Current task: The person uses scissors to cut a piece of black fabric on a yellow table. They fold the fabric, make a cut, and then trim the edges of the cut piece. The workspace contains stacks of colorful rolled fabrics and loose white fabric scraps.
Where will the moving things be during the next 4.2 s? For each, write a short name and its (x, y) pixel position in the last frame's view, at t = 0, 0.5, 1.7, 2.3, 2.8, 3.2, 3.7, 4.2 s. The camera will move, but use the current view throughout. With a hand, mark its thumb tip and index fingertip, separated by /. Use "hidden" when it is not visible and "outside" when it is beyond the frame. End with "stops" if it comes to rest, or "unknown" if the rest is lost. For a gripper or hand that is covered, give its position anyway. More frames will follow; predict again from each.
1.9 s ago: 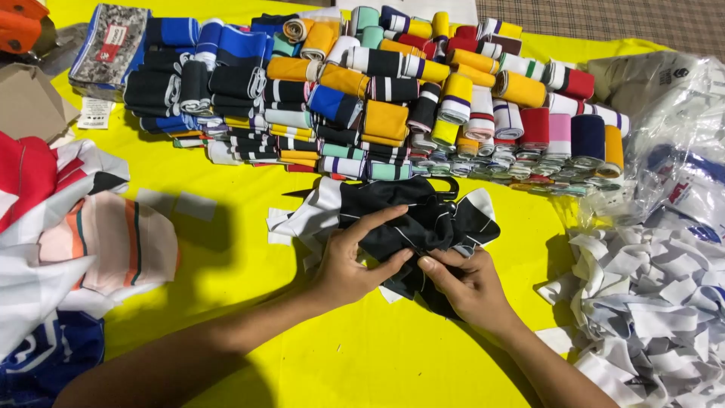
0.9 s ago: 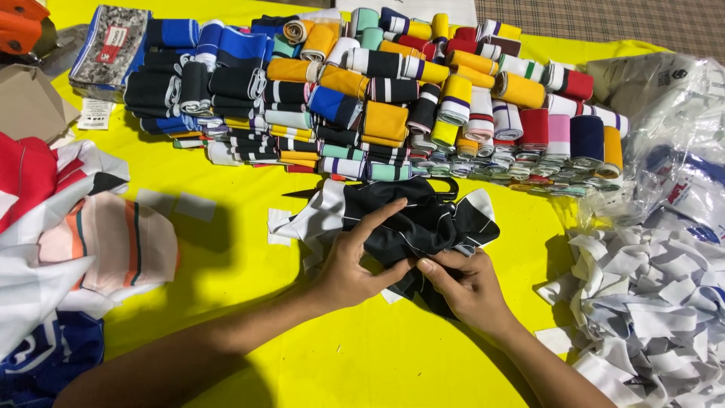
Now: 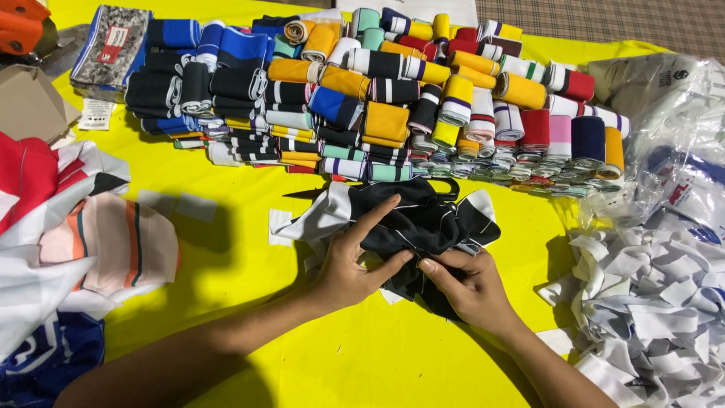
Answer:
black and white fabric piece: (406, 230) (407, 229) (408, 228) (411, 226) (419, 229) stops
small thread snips: hidden hidden hidden (451, 267) (456, 265) (439, 271) (427, 265) (421, 261)
left hand: (407, 253)/(399, 194) (407, 257)/(392, 188) (405, 252)/(391, 181) (395, 237)/(384, 182) (406, 229)/(404, 194) (388, 228)/(394, 212) (399, 253)/(399, 237) (389, 239)/(391, 213)
right hand: (431, 270)/(418, 251) (428, 265)/(413, 258) (430, 260)/(413, 247) (413, 260)/(417, 272) (433, 273)/(440, 280) (411, 268)/(421, 278) (406, 268)/(424, 278) (422, 261)/(408, 250)

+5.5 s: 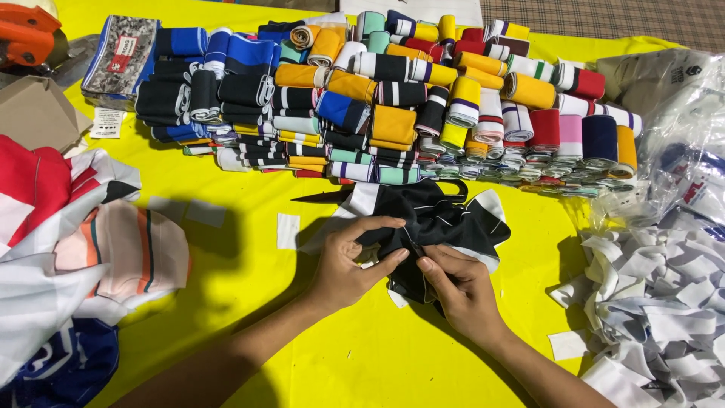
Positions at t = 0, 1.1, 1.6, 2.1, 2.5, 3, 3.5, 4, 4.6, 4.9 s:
left hand: (404, 253)/(404, 226) (409, 260)/(409, 221) (411, 265)/(411, 224) (412, 268)/(414, 226) (414, 272)/(416, 228) (403, 253)/(409, 223) (407, 261)/(409, 218) stops
right hand: (420, 260)/(422, 289) (420, 262)/(414, 277) (422, 262)/(418, 278) (423, 261)/(425, 286) (424, 262)/(430, 284) (422, 263)/(419, 279) (421, 264)/(426, 284) (421, 268)/(423, 287) (421, 268)/(429, 293) (423, 268)/(422, 289)

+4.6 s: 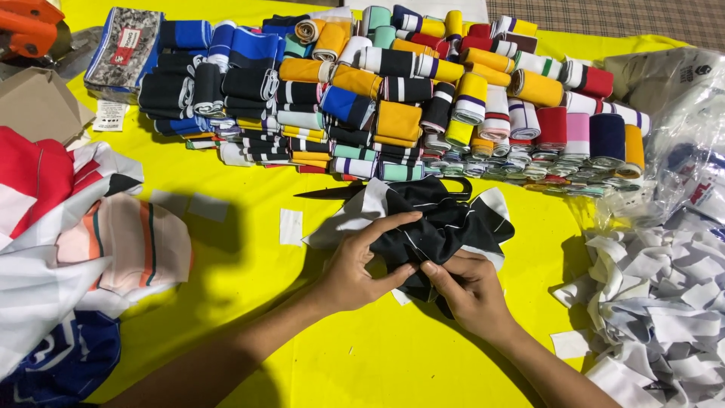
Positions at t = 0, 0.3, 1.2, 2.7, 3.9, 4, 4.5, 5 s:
left hand: (412, 267)/(419, 215) (411, 262)/(417, 212) (403, 247)/(400, 206) (411, 263)/(398, 195) (411, 266)/(404, 199) (411, 266)/(405, 200) (413, 268)/(409, 201) (404, 251)/(390, 198)

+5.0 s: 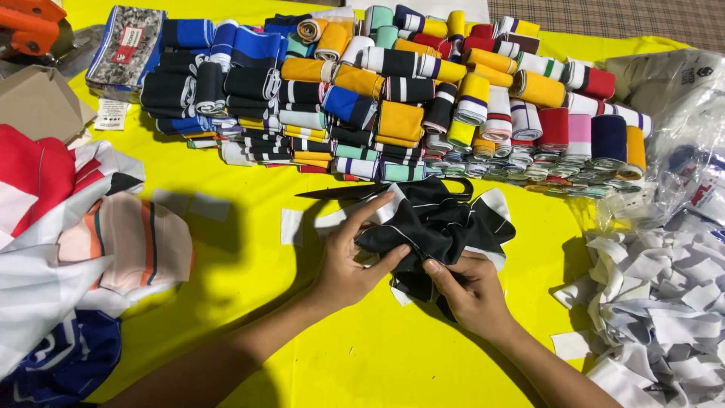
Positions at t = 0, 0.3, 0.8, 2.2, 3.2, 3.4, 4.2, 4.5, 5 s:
small thread snips: hidden hidden hidden hidden (438, 269) (442, 265) (453, 273) (432, 262) hidden
left hand: (406, 251)/(391, 198) (410, 258)/(394, 195) (411, 262)/(398, 196) (404, 249)/(399, 195) (403, 242)/(380, 182) (403, 245)/(380, 182) (393, 233)/(371, 173) (395, 234)/(377, 174) (399, 240)/(380, 173)
right hand: (427, 264)/(439, 290) (425, 267)/(432, 285) (424, 267)/(430, 284) (428, 265)/(434, 291) (421, 276)/(447, 295) (424, 271)/(432, 287) (456, 283)/(430, 252) (426, 267)/(414, 249) (423, 259)/(405, 250)

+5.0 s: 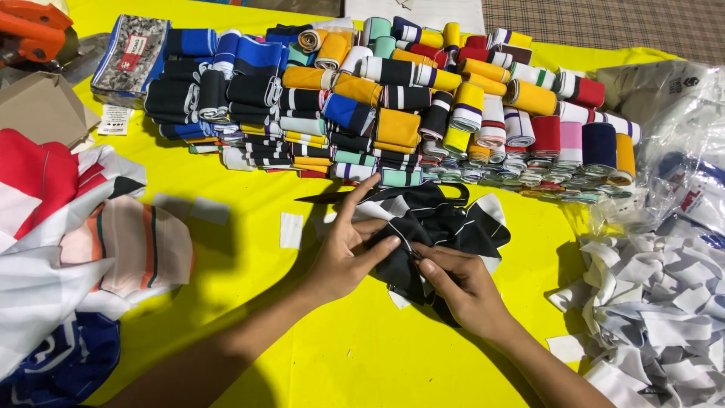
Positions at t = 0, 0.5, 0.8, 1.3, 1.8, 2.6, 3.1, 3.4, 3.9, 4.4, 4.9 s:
left hand: (397, 244)/(379, 178) (406, 261)/(391, 191) (407, 262)/(392, 190) (407, 264)/(393, 192) (407, 270)/(397, 193) (407, 271)/(398, 194) (407, 273)/(398, 196) (409, 282)/(401, 197) (409, 285)/(406, 201) (410, 285)/(409, 201) (411, 288)/(414, 205)
right hand: (421, 263)/(403, 254) (415, 270)/(406, 258) (417, 268)/(406, 268) (417, 268)/(409, 276) (413, 270)/(413, 284) (414, 269)/(417, 287) (414, 269)/(410, 284) (418, 270)/(400, 253) (418, 273)/(401, 251) (422, 272)/(406, 254) (421, 272)/(404, 260)

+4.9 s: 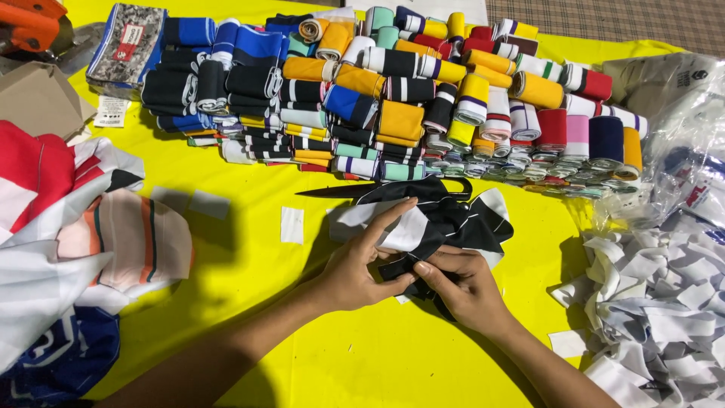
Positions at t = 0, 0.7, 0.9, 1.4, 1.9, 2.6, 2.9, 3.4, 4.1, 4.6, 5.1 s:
black and white fabric piece: (429, 229) (423, 237) (420, 239) (419, 235) (426, 240) (413, 254) (424, 247) (431, 234) (428, 232) stops
small thread snips: hidden (440, 218) hidden hidden hidden hidden hidden hidden hidden hidden (459, 247)
left hand: (413, 283)/(417, 199) (396, 242)/(380, 183) (393, 236)/(378, 183) (397, 239)/(402, 230) (397, 250)/(405, 234) (360, 226)/(396, 231) (367, 186)/(367, 176) (398, 205)/(358, 180) (415, 243)/(396, 217) (367, 196)/(348, 172) (359, 190)/(338, 163)
right hand: (423, 267)/(406, 255) (441, 239)/(445, 207) (435, 234)/(446, 197) (402, 279)/(411, 243) (403, 284)/(409, 233) (422, 265)/(414, 240) (440, 275)/(434, 261) (434, 249)/(423, 253) (443, 230)/(426, 236) (434, 247)/(435, 268) (441, 247)/(445, 265)

